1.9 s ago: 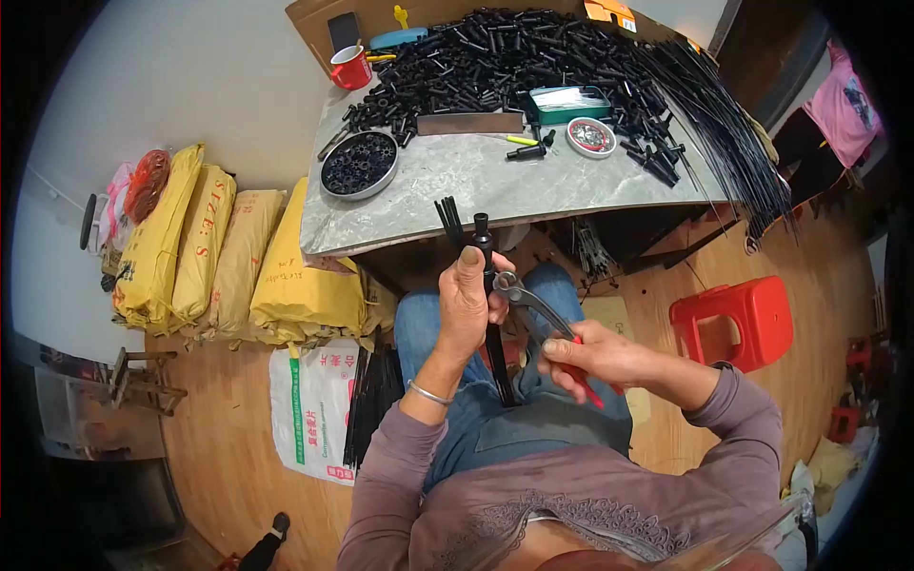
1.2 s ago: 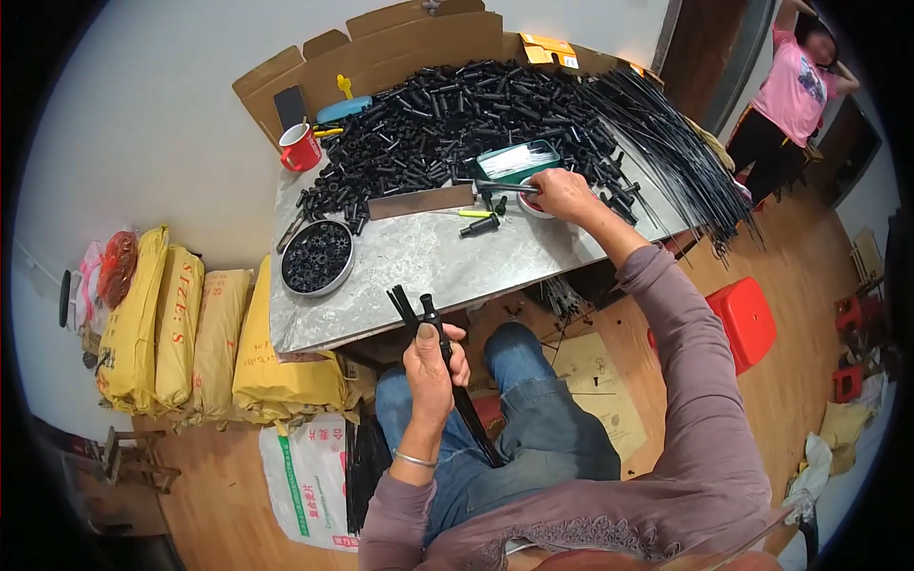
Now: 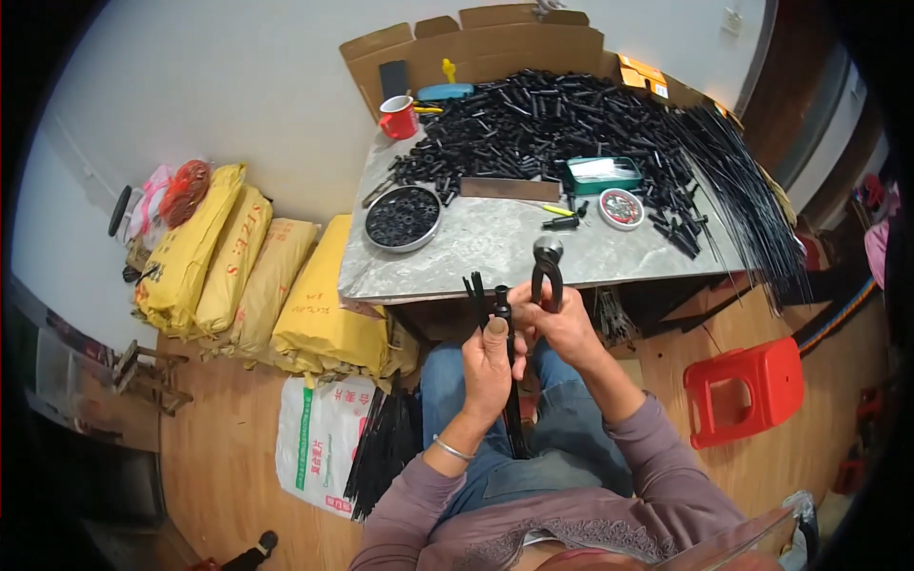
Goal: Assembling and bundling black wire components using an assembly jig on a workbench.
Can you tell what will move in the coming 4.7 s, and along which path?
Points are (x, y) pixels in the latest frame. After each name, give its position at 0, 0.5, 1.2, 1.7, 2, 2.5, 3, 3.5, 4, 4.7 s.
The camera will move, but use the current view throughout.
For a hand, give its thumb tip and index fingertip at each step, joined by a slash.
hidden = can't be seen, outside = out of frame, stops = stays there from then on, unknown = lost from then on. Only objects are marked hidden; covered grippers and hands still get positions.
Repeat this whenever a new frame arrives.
red-handled pincer pliers: (547, 295) (544, 302) (532, 311) (531, 314) (533, 314) (534, 314) (538, 315) (537, 322) (566, 397) (559, 378)
left hand: (496, 317)/(522, 334) (493, 321)/(520, 336) (472, 323)/(498, 320) (482, 322)/(505, 324) (485, 323)/(507, 325) (487, 323)/(508, 324) (489, 322)/(513, 323) (473, 316)/(512, 329) (479, 320)/(523, 346) (474, 312)/(515, 339)
right hand: (518, 309)/(514, 308) (514, 314)/(513, 311) (509, 320)/(508, 340) (510, 325)/(509, 343) (508, 327)/(511, 342) (511, 324)/(510, 340) (515, 323)/(507, 333) (518, 333)/(509, 325) (557, 414)/(543, 413) (549, 393)/(556, 389)

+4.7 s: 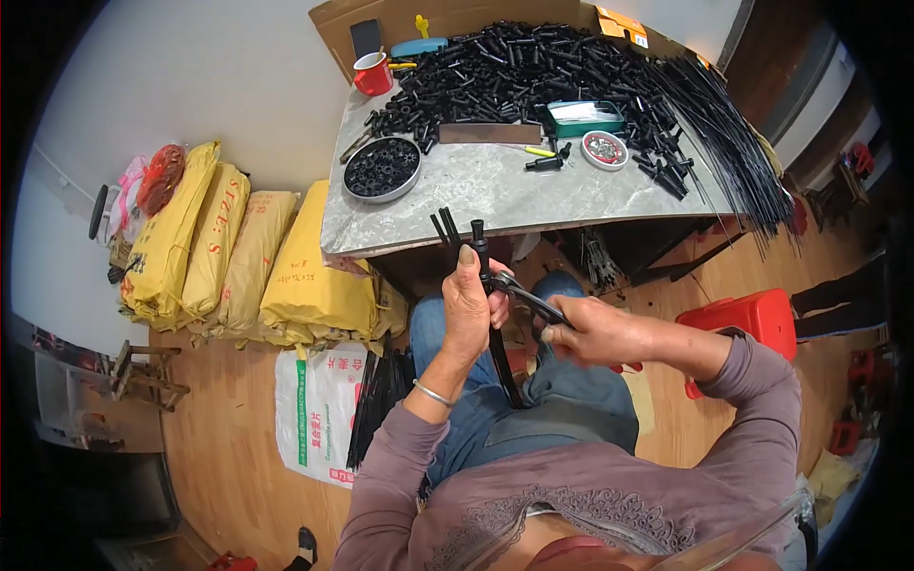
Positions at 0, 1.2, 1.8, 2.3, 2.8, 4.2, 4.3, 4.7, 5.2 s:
red-handled pincer pliers: (554, 317) (532, 201) (540, 196) stops
bundle of black umbrella ribs: (490, 314) (470, 314) (437, 254) (607, 286) (519, 312) (517, 293) (519, 291) (512, 285) (503, 290)
left hand: (462, 251)/(506, 279) (468, 226)/(468, 232) (256, 200)/(305, 202) (604, 291)/(597, 270) (510, 271)/(510, 263) (489, 205)/(496, 225) (479, 191)/(488, 212) (376, 158)/(372, 155) (385, 159)/(375, 153)
right hand: (545, 333)/(551, 330) (541, 212)/(546, 189) (542, 353)/(514, 336) (582, 287)/(583, 290) (513, 300)/(520, 292) (511, 276)/(509, 276) (513, 272)/(510, 271) (508, 278)/(507, 277) (497, 277)/(496, 279)

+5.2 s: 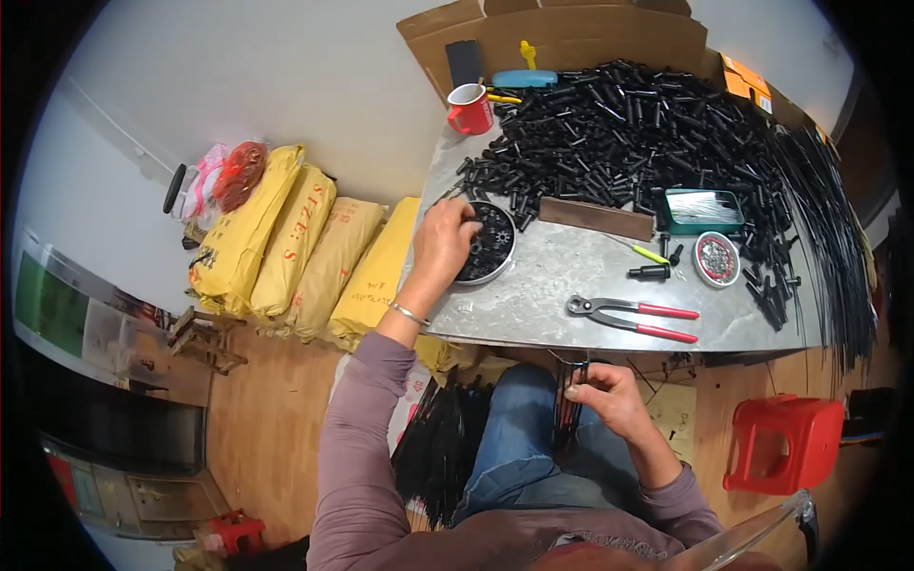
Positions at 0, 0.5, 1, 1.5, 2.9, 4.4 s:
bundle of black umbrella ribs: (570, 404) (562, 415) (558, 438) (555, 441) (550, 437) (549, 445)
small black notched plastic ring: hidden (538, 341) (537, 387) (531, 386) (528, 391) (528, 398)
left hand: (473, 224)/(463, 216) (537, 341)/(548, 326) (524, 371)/(542, 366) (525, 367)/(538, 369) (515, 392)/(528, 372) (516, 399)/(528, 377)
right hand: (568, 391)/(567, 389) (554, 395)/(550, 395) (549, 417)/(551, 423) (545, 422)/(546, 426) (534, 422)/(537, 425) (532, 425)/(534, 430)

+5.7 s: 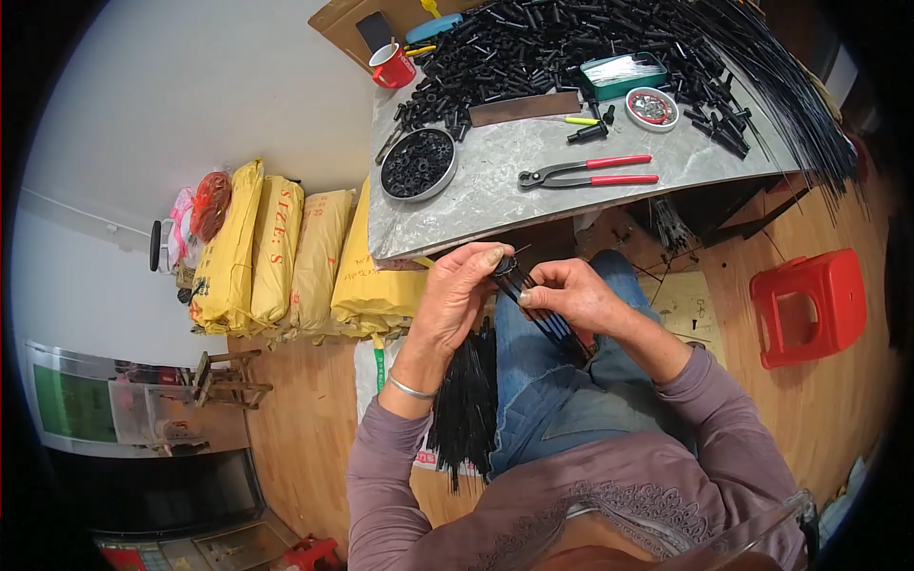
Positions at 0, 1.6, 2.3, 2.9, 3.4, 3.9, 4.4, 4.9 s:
bundle of black umbrella ribs: (544, 314) (553, 313) (553, 309) (546, 306) (532, 323) stops
small black notched plastic ring: (504, 264) (517, 262) (513, 240) (500, 261) (482, 284) (483, 284) (496, 281) (500, 276)
left hand: (493, 255)/(503, 249) (512, 272)/(521, 246) (525, 247)/(515, 231) (508, 265)/(501, 246) (506, 286)/(502, 281) (501, 288)/(517, 287) (483, 282)/(521, 280) (485, 274)/(524, 280)
right hand: (523, 301)/(530, 305) (534, 287)/(549, 292) (528, 275)/(546, 281) (532, 280)/(536, 271) (528, 300)/(532, 297) (542, 278)/(545, 280) (519, 266)/(531, 260) (523, 271)/(529, 255)

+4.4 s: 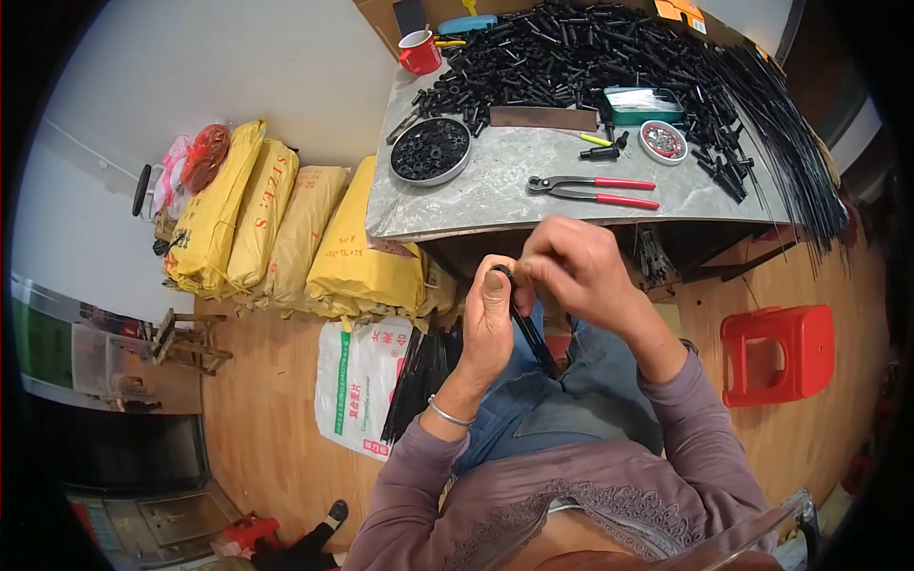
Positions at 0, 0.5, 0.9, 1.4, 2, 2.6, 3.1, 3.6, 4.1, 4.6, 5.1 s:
red-handled pincer pliers: (593, 190) (593, 190) (593, 190) (593, 190) (579, 280) (573, 319) (532, 319) (543, 316) (520, 224) (517, 228) (535, 258)
bundle of black umbrella ribs: (527, 328) (529, 325) (532, 321) (539, 326) (501, 328) (509, 330) (508, 311) (517, 313) (517, 322) (500, 336) (475, 341)
small black notched plastic ring: (500, 273) (504, 269) (511, 264) (511, 271) (470, 277) hidden hidden hidden hidden hidden hidden
left hand: (490, 271)/(522, 277) (491, 265)/(525, 278) (505, 261)/(531, 275) (507, 268)/(531, 280) (440, 255)/(489, 275) (468, 251)/(508, 275) (478, 231)/(512, 259) (483, 231)/(512, 257) (480, 245)/(502, 261) (452, 251)/(481, 260) (412, 260)/(460, 276)
right hand: (526, 261)/(539, 258) (526, 268)/(535, 254) (550, 259)/(553, 263) (574, 208)/(582, 210) (576, 294)/(580, 286) (568, 333)/(564, 327) (520, 332)/(524, 326) (534, 321)/(538, 312) (521, 269)/(522, 239) (505, 256)/(512, 252) (551, 277)/(529, 260)

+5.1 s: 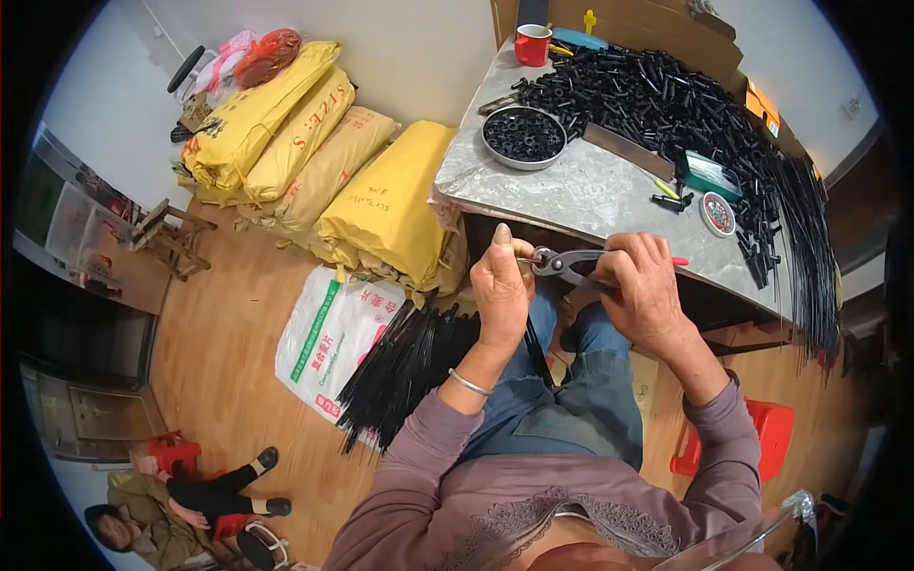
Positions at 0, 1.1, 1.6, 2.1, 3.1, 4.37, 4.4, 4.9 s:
red-handled pincer pliers: (606, 270) (606, 295) (591, 322) (611, 337) (610, 344) (719, 212) (714, 206) (640, 228)
bundle of black umbrella ribs: (528, 328) (519, 332) (520, 333) (535, 340) (553, 335) (604, 306) (601, 310) (566, 349)
left hand: (496, 230)/(532, 262) (494, 225)/(544, 262) (501, 236)/(537, 279) (523, 244)/(552, 290) (541, 249)/(565, 303) (584, 236)/(602, 266) (587, 231)/(607, 263) (549, 282)/(577, 263)
right hand: (610, 292)/(607, 270) (620, 324)/(609, 311) (616, 334)/(608, 330) (623, 350)/(621, 355) (609, 364)/(596, 381) (715, 214)/(716, 204) (718, 215)/(719, 205) (610, 233)/(611, 245)

